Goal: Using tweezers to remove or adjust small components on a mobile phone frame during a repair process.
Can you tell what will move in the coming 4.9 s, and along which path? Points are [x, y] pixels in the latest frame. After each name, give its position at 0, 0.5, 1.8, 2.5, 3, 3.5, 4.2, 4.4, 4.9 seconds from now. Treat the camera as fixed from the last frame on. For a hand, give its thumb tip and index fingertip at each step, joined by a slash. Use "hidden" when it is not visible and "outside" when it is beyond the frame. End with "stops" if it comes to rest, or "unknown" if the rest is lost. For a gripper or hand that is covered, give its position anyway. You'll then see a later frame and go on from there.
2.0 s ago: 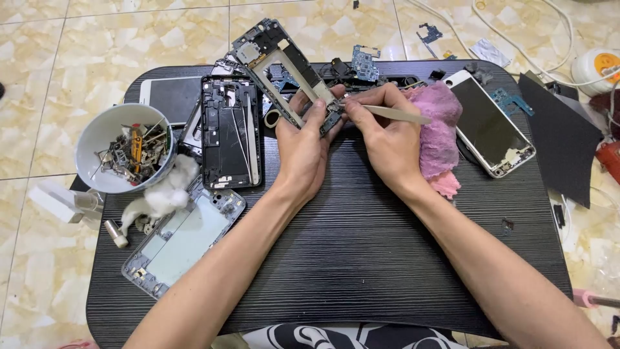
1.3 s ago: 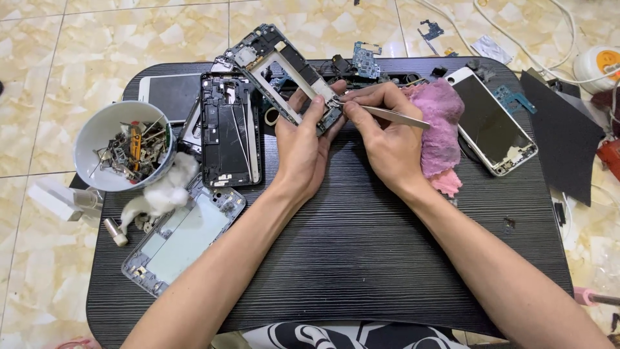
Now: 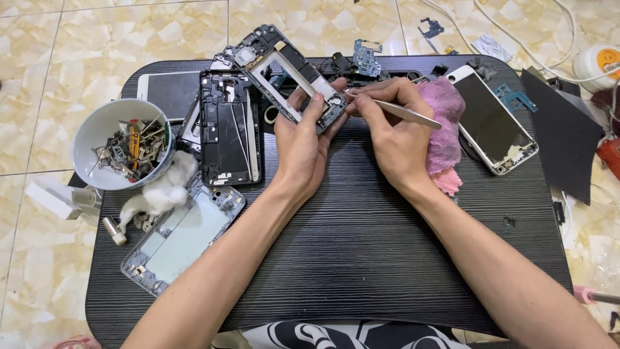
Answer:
gray phone midframe with rectangular opening: [289, 79] [284, 70] [309, 72] [312, 73] [313, 73] [312, 70] [309, 68] [312, 70] [315, 71]
metal tweezers: [394, 110] [384, 112] [388, 94] [390, 95] [391, 96] [391, 94] [393, 94] stops
right hand: [355, 94]/[363, 100] [347, 99]/[357, 101] [358, 90]/[360, 91] [355, 94]/[365, 93] [356, 93]/[364, 93] [356, 92]/[364, 92] [354, 94]/[366, 89] stops

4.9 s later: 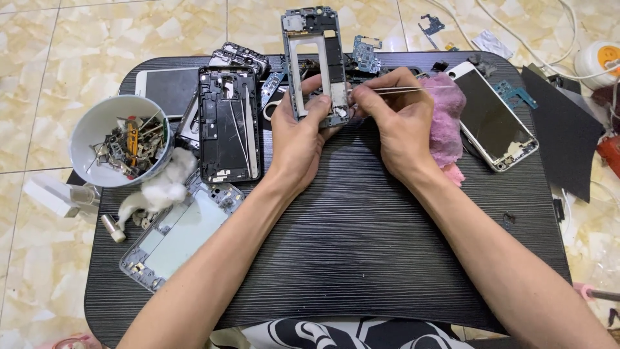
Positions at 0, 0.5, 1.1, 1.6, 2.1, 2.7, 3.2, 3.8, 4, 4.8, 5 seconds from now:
gray phone midframe with rectangular opening: [315, 69] [318, 68] [327, 70] [333, 77] [335, 76] [333, 79] [332, 77] [330, 77] [322, 71] [323, 78] [318, 75]
metal tweezers: [397, 90] [398, 100] [396, 107] [388, 118] [391, 116] [392, 120] [390, 120] [391, 117] [404, 108] [384, 110] [402, 110]
left hand: [326, 99]/[321, 80] [328, 96]/[323, 76] [320, 87]/[305, 57] [333, 96]/[309, 57] [332, 94]/[309, 60] [331, 98]/[306, 59] [331, 95]/[305, 58] [330, 98]/[305, 59] [322, 91]/[294, 59] [319, 104]/[295, 80] [318, 102]/[298, 89]
right hand: [352, 88]/[365, 84] [347, 94]/[361, 93] [355, 104]/[364, 99] [353, 107]/[365, 114] [352, 108]/[365, 117] [353, 116]/[366, 120] [348, 118]/[360, 120] [353, 114]/[364, 119] [369, 92]/[380, 92] [340, 103]/[363, 78] [377, 80]/[375, 80]

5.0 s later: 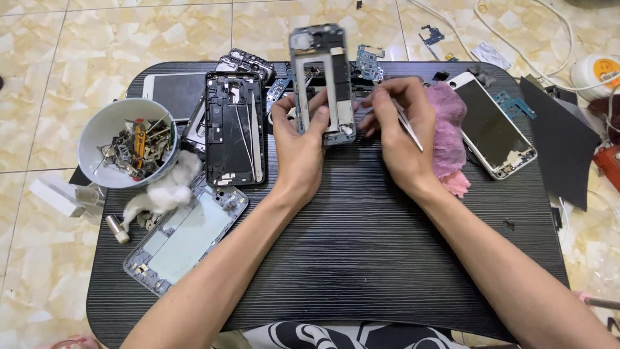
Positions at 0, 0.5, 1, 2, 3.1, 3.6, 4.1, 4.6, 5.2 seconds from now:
gray phone midframe with rectangular opening: [323, 85] [307, 90] [300, 94] [298, 95] [308, 76] stops
metal tweezers: [404, 121] [388, 137] [385, 135] [382, 137] [383, 136] [385, 135] [379, 140] [380, 137] [383, 133]
left hand: [323, 112]/[303, 98] [328, 104]/[297, 80] [336, 110]/[300, 100] [338, 108]/[300, 101] [322, 95]/[321, 86] stops
right hand: [381, 92]/[379, 92] [359, 120]/[370, 113] [352, 116]/[365, 120] [352, 118]/[365, 124] [343, 126]/[355, 126] [344, 125]/[354, 126] [340, 129]/[352, 131] [344, 122]/[353, 128] [343, 122]/[353, 127]

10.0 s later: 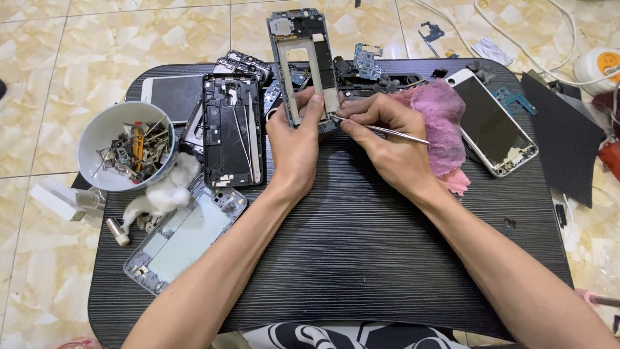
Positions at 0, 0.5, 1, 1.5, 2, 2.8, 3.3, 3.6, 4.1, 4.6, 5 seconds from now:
metal tweezers: [383, 130] [385, 133] [383, 131] [384, 131] [383, 132] [385, 128] [385, 127] [384, 130] [384, 131] [383, 130] [392, 121]
left hand: [320, 96]/[316, 90] [322, 99]/[318, 92] [321, 96]/[317, 90] [321, 97]/[318, 91] [319, 98]/[316, 93] [315, 96]/[313, 92] [316, 96]/[312, 92] [315, 99]/[311, 93] [311, 100]/[309, 94] [315, 104]/[313, 95] [333, 97]/[322, 90]
right hand: [341, 121]/[354, 125] [345, 127]/[358, 130] [343, 125]/[356, 128] [344, 122]/[355, 126] [347, 119]/[357, 125] [345, 119]/[357, 123] [345, 119]/[356, 123] [345, 119]/[358, 125] [346, 120]/[358, 126] [343, 120]/[356, 123] [353, 111]/[364, 115]

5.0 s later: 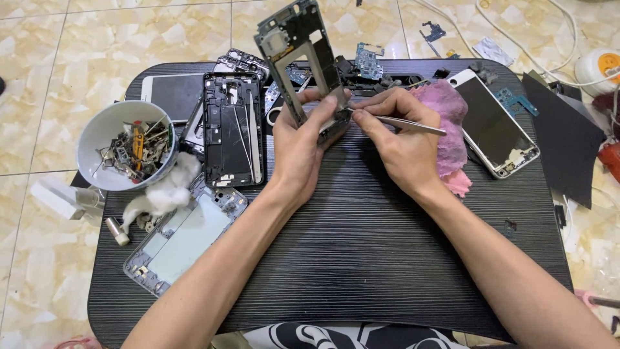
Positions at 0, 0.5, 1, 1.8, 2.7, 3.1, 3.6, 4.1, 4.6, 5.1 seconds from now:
gray phone midframe with rectangular opening: [304, 72] [294, 88] [301, 109] stops
left hand: [335, 97]/[324, 90] [328, 100]/[317, 83] [339, 111]/[329, 90] stops
right hand: [355, 111]/[367, 115] [356, 113]/[370, 115] [369, 109]/[380, 102] [368, 106]/[378, 108] [361, 107]/[372, 112] [370, 106]/[380, 107] [363, 106]/[373, 109] [364, 106]/[373, 110] [363, 105]/[375, 111] [371, 104]/[380, 108]

